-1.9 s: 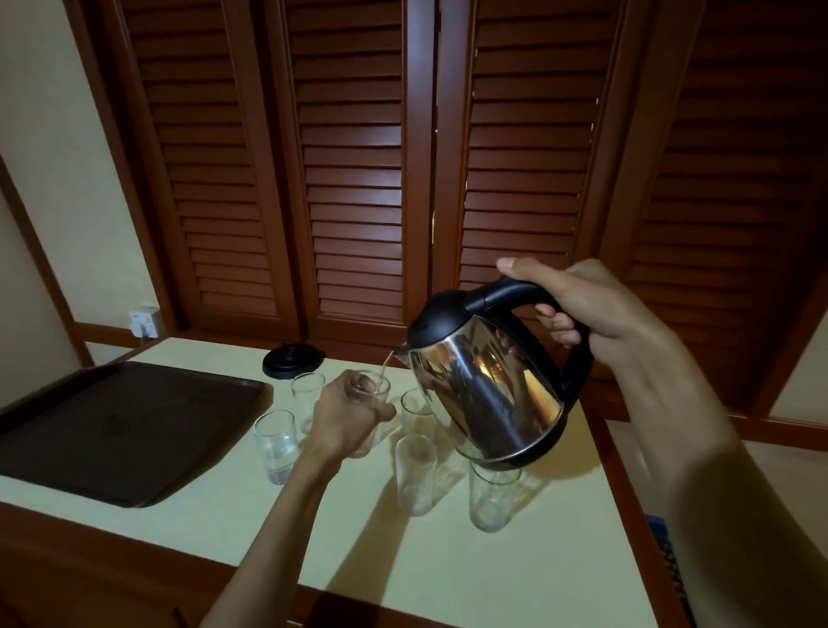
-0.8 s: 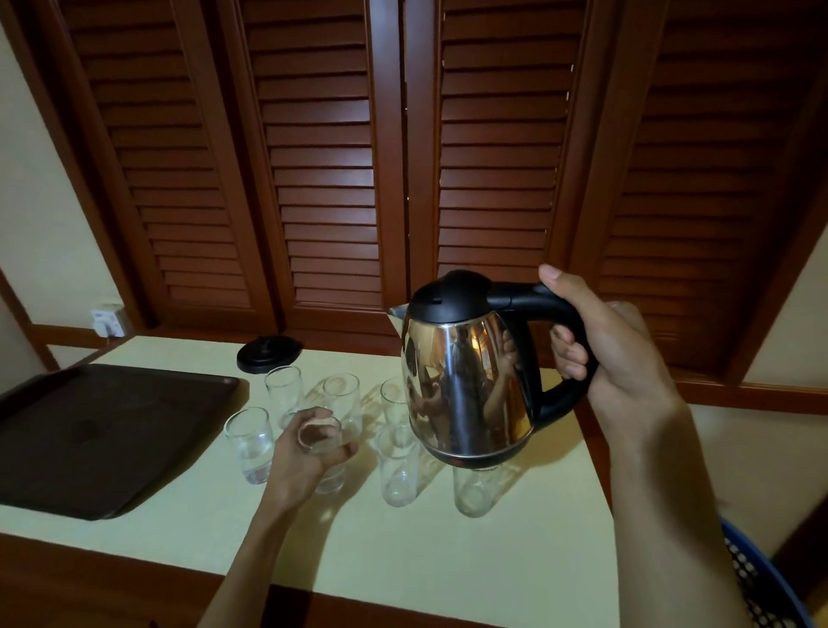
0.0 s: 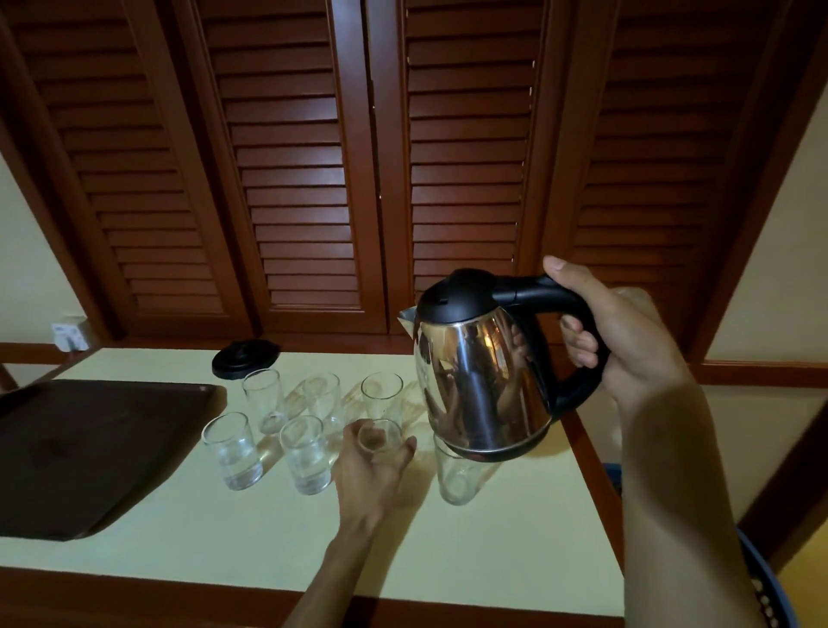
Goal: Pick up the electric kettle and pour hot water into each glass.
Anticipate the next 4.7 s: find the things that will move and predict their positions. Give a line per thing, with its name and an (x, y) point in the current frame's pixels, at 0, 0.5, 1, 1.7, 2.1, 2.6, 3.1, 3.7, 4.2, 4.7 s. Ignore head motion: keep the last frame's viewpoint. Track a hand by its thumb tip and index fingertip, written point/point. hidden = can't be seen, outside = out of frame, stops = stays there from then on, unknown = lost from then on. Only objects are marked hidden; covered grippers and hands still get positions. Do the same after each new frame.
steel electric kettle: (483, 369) (502, 369) (511, 373) (522, 369) (522, 367) (502, 376) (506, 390) (527, 398) (564, 410) (590, 397)
slim clear drinking glass: (380, 452) (385, 422) (386, 421) (385, 435) (385, 435) (387, 423) (384, 449) stops
large green-tinted glass: (459, 474) (459, 474) (459, 474) (459, 474) (459, 474) (459, 474) (459, 474) (459, 474) (459, 474) (464, 440)
left hand: (417, 441)/(379, 426) (410, 430)/(390, 407) (412, 427)/(393, 407) (408, 443)/(392, 425) (404, 441)/(392, 424) (410, 420)/(394, 405) (408, 448)/(392, 433) (418, 452)/(391, 414) (491, 472)/(442, 401) (494, 451)/(467, 424)
right hand: (549, 261)/(559, 314) (511, 246)/(554, 302) (465, 256)/(519, 300) (475, 248)/(527, 285) (476, 246)/(526, 283) (499, 251)/(540, 304) (550, 279)/(582, 337) (590, 289)/(618, 355) (610, 298)/(650, 359) (600, 287)/(647, 337)

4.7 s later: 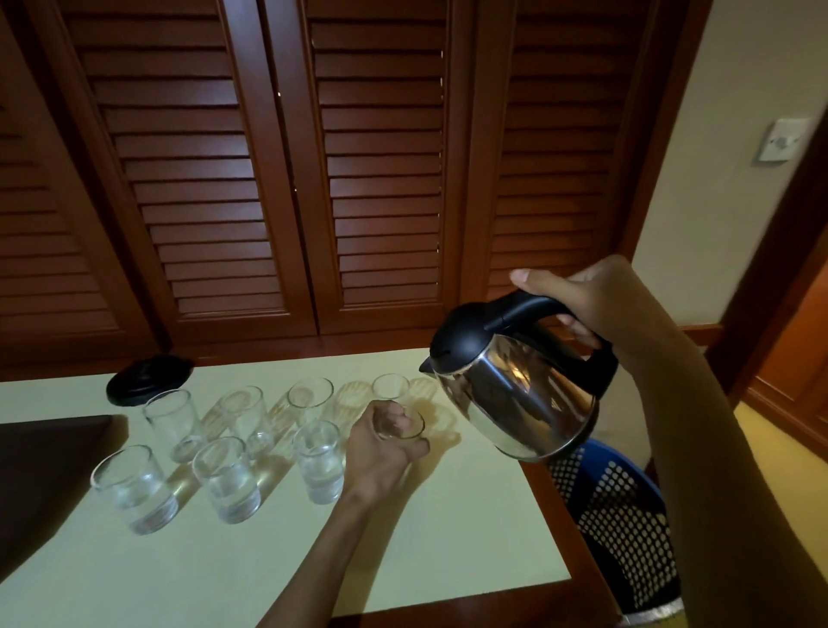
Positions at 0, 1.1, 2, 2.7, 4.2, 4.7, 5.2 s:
steel electric kettle: (514, 383) (549, 357) (527, 386) (484, 412) (512, 327) (519, 297) (512, 301)
large green-tinted glass: (397, 442) (412, 433) (409, 442) (398, 461) stops
clear drinking glass: (391, 391) (391, 391) (391, 391) (391, 391) (400, 352) (390, 353) (405, 367)
left hand: (430, 445)/(402, 421) (437, 444)/(419, 416) (428, 450)/(411, 420) (429, 467)/(404, 435) (414, 358)/(391, 350) (413, 363)/(404, 341) (425, 379)/(411, 362)
right hand: (515, 275)/(559, 320) (505, 244)/(565, 274) (523, 268)/(569, 312) (556, 334)/(565, 394) (550, 247)/(568, 289) (505, 199)/(534, 234) (452, 217)/(490, 235)

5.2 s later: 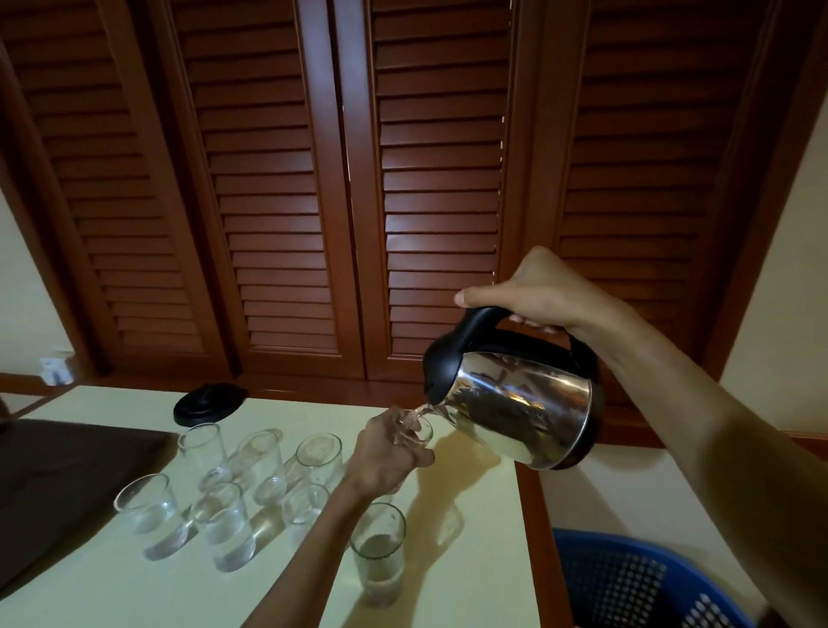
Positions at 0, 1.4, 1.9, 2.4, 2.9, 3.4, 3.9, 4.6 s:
steel electric kettle: (514, 398) (511, 392) (487, 438) (499, 457) (511, 451) (503, 463) (486, 467) (410, 426)
clear drinking glass: (409, 443) (401, 448) (398, 452) (400, 472) (401, 480) stops
dark-rimmed drinking glass: (321, 464) (321, 464) (321, 464) (321, 464) (321, 464) (321, 464) (321, 464) (319, 423)
left hand: (428, 460)/(418, 437) (421, 457)/(411, 433) (437, 454)/(409, 431) (426, 487)/(403, 455) (422, 498)/(402, 464) (428, 482)/(399, 443) (341, 465)/(321, 426) (339, 424)/(320, 407)
right hand: (452, 298)/(498, 318) (458, 278)/(506, 303) (509, 338)/(524, 376) (533, 360)/(561, 408) (547, 353)/(577, 406) (550, 366)/(571, 416) (537, 375)/(555, 428) (470, 351)/(482, 374)

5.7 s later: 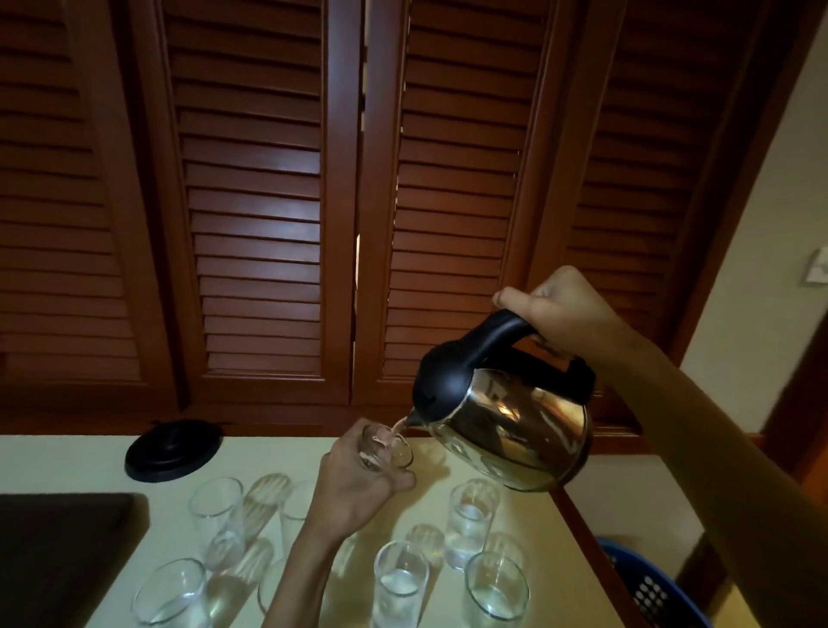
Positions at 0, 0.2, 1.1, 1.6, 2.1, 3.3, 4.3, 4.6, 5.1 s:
steel electric kettle: (503, 414) (509, 402) (532, 379) (529, 413) (525, 444) (513, 465) (469, 460) (457, 455) (450, 425)
dark-rimmed drinking glass: (386, 464) (385, 465) (386, 470) (402, 450) (412, 445) (401, 506) (393, 510) stops
clear drinking glass: (298, 515) (298, 515) (298, 515) (298, 515) (298, 515) (298, 515) (300, 502) (304, 422) (327, 446)
left hand: (411, 485)/(395, 450) (409, 486)/(394, 455) (411, 486)/(396, 455) (432, 455)/(415, 429) (444, 429)/(411, 409) (427, 516)/(395, 481) (333, 520)/(299, 495) (328, 428)/(302, 399) (354, 470)/(340, 437)
right hand: (495, 293)/(520, 338) (491, 278)/(518, 317) (503, 253)/(528, 287) (535, 288)/(557, 329) (605, 338)/(613, 391) (602, 372)/(605, 421) (533, 369)/(548, 421) (522, 360)/(532, 405) (459, 315)/(497, 359)

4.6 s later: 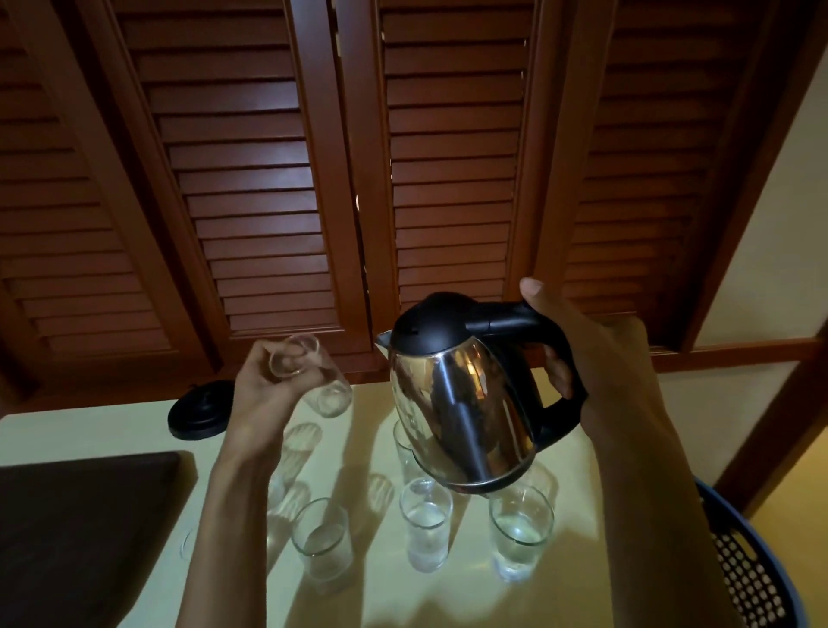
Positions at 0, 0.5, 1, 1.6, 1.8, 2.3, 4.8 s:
steel electric kettle: (464, 396) (456, 366) (453, 351) (449, 316) (446, 314) (446, 342) (444, 402)
clear drinking glass: (313, 375) (337, 396) (353, 402) (349, 408) (348, 408) (347, 411) (349, 467)
clear drinking glass: (248, 470) (248, 470) (248, 470) (248, 470) (248, 470) (248, 470) (243, 419)
left hand: (335, 379)/(307, 353) (370, 417)/(353, 386) (389, 424)/(371, 395) (375, 427)/(363, 399) (375, 426)/(360, 400) (369, 422)/(358, 396) (267, 413)/(240, 394)
right hand: (530, 288)/(544, 336) (455, 245)/(501, 290) (383, 235)/(434, 254) (377, 195)/(420, 212) (372, 195)/(416, 214) (403, 212)/(441, 244) (523, 291)/(538, 341)

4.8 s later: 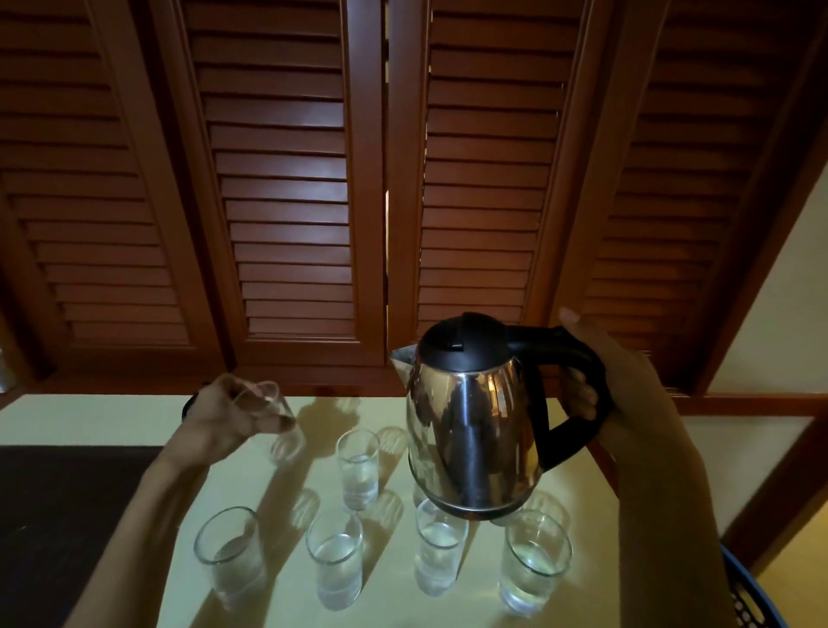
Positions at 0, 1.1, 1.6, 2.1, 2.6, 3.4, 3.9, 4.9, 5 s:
steel electric kettle: (476, 421) (486, 363) (478, 345) (478, 313) (488, 310) (525, 315) (541, 340) (351, 395) (341, 404)
clear drinking glass: (272, 420) (362, 400) (375, 405) (365, 408) (351, 411) (385, 414) (398, 410) (230, 398) (234, 408)
left hand: (291, 416)/(266, 395) (389, 423)/(369, 395) (400, 421)/(381, 399) (386, 423)/(375, 402) (372, 425)/(364, 403) (407, 420)/(396, 397) (430, 400)/(409, 379) (263, 394)/(257, 364) (263, 407)/(257, 377)
right hand: (564, 318)/(572, 369) (509, 241)/(536, 289) (454, 220)/(483, 261) (432, 183)/(475, 207) (438, 170)/(480, 197) (481, 178)/(530, 203) (550, 201)/(570, 241) (468, 312)/(460, 348) (460, 330)/(449, 360)

